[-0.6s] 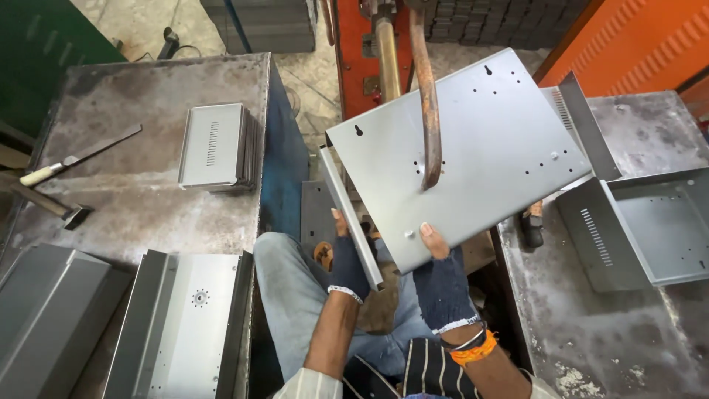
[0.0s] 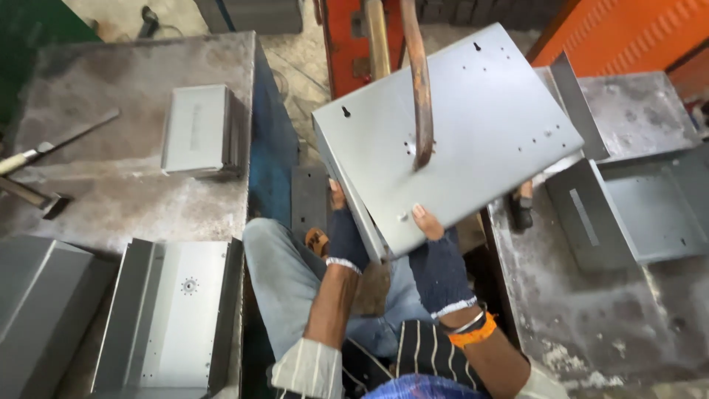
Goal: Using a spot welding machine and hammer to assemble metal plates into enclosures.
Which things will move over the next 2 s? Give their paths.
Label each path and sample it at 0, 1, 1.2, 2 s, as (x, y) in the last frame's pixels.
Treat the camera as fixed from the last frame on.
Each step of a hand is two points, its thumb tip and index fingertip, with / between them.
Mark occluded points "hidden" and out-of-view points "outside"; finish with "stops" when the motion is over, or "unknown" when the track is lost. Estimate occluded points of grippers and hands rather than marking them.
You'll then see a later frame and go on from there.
large grey metal enclosure panel with holes: (445, 135) (482, 101) (481, 96) (481, 80)
small grey metal end plate: (347, 194) (373, 146) (374, 138) (377, 116)
left hand: (333, 185)/(360, 175) (422, 212)/(365, 153) (424, 208)/(369, 143) (422, 190)/(372, 121)
right hand: (418, 244)/(416, 215) (450, 162)/(440, 161) (454, 157)/(443, 157) (450, 150)/(437, 140)

